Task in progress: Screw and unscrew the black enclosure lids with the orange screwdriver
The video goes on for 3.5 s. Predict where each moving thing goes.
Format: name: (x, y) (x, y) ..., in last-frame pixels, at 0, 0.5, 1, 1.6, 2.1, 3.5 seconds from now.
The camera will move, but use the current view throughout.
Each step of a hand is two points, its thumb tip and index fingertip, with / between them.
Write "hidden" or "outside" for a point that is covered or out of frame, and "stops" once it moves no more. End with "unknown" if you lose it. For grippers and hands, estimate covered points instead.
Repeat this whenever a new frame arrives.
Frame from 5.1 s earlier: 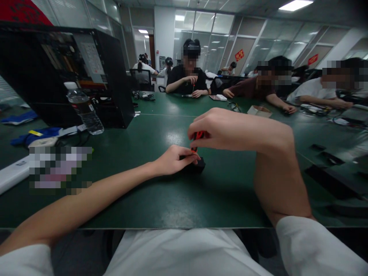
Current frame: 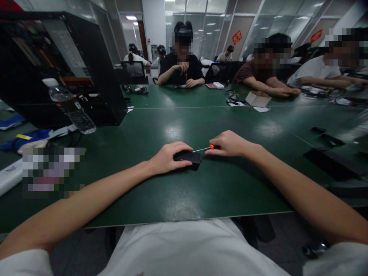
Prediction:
orange and black screwdriver: (210, 147) (206, 149) (204, 149) (198, 151) (199, 149) (201, 150)
black enclosure lid: (187, 156) (187, 158) (187, 156) (186, 157) (186, 155) (175, 132)
left hand: (191, 166)/(193, 153) (184, 163)/(184, 153) (183, 163)/(184, 153) (184, 163)/(184, 152) (184, 163)/(184, 152) (170, 133)/(175, 140)
right hand: (205, 155)/(214, 152) (205, 150)/(209, 150) (203, 149)/(207, 151) (197, 152)/(194, 153) (198, 154)/(196, 151) (201, 153)/(200, 150)

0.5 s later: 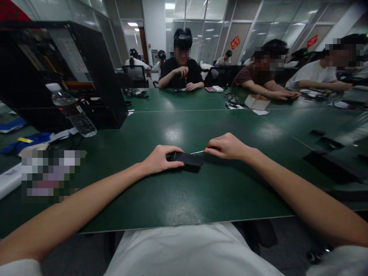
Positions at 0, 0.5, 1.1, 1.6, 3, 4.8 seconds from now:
orange and black screwdriver: (206, 150) (205, 150) (198, 152) (199, 150) (201, 150) (204, 150)
black enclosure lid: (187, 159) (187, 157) (187, 157) (186, 155) (175, 132) (177, 140)
black enclosure base: (189, 166) (189, 165) (188, 165) (187, 163) (186, 161) (281, 133)
left hand: (184, 164)/(184, 154) (184, 164)/(184, 154) (184, 164)/(185, 153) (184, 164)/(184, 153) (170, 134)/(176, 141) (175, 141)/(176, 139)
right hand: (206, 151)/(209, 151) (204, 150)/(207, 152) (197, 153)/(194, 154) (199, 155)/(196, 152) (202, 154)/(200, 150) (268, 126)/(276, 125)

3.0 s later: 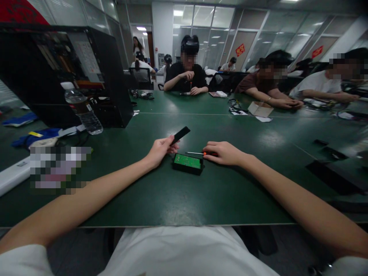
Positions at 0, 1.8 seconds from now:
black enclosure base: (188, 164) (284, 142)
left hand: (175, 136)/(179, 143) (179, 143)/(180, 141)
right hand: (204, 157)/(202, 154) (272, 134)/(279, 133)

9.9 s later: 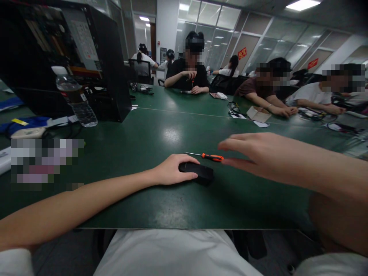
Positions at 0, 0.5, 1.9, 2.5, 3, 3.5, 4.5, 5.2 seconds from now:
orange and black screwdriver: (206, 156) (199, 155) (190, 155) (190, 155) (196, 149) (215, 141) (211, 137) (211, 138)
black enclosure base: (197, 176) (198, 176) (193, 170) stops
pink phone: (49, 162) (49, 162) (57, 159) (64, 155) (69, 152) stops
left hand: (197, 176)/(201, 165) (198, 177)/(203, 166) (85, 147)/(80, 135) unknown
right hand: (218, 162)/(218, 155) (204, 161)/(201, 159) (199, 160)/(195, 157) (199, 160)/(195, 156) (204, 148)/(200, 147) (217, 134)/(214, 127) (207, 131)/(207, 126) (210, 134)/(208, 128)

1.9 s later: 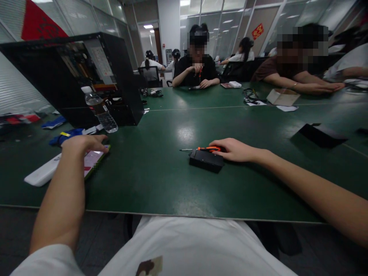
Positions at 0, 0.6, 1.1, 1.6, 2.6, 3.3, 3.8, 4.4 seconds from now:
orange and black screwdriver: (202, 149) (203, 149) (208, 142) (224, 131) (219, 127) (219, 127) (227, 134) (226, 135)
pink phone: (92, 159) (96, 155) (100, 153) (98, 150) stops
right hand: (212, 153)/(208, 150) (212, 153)/(208, 150) (215, 140)/(212, 139) (225, 122)/(223, 116) (213, 121)/(213, 116) (217, 123)/(215, 118) (230, 135)/(215, 132) (224, 136)/(213, 132)

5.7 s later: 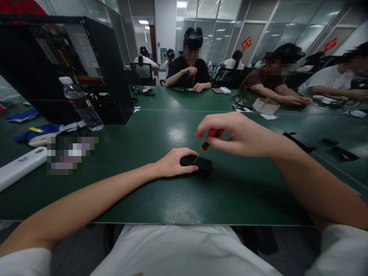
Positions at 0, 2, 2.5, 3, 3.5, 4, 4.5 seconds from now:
orange and black screwdriver: (205, 146) hidden (229, 157) (221, 165) (212, 160) (204, 156) (207, 159)
left hand: (198, 169)/(199, 158) (198, 171)/(197, 161) (198, 172)/(197, 162) (198, 172)/(197, 162) (194, 171)/(196, 160) (188, 169)/(190, 157) (188, 169)/(189, 157)

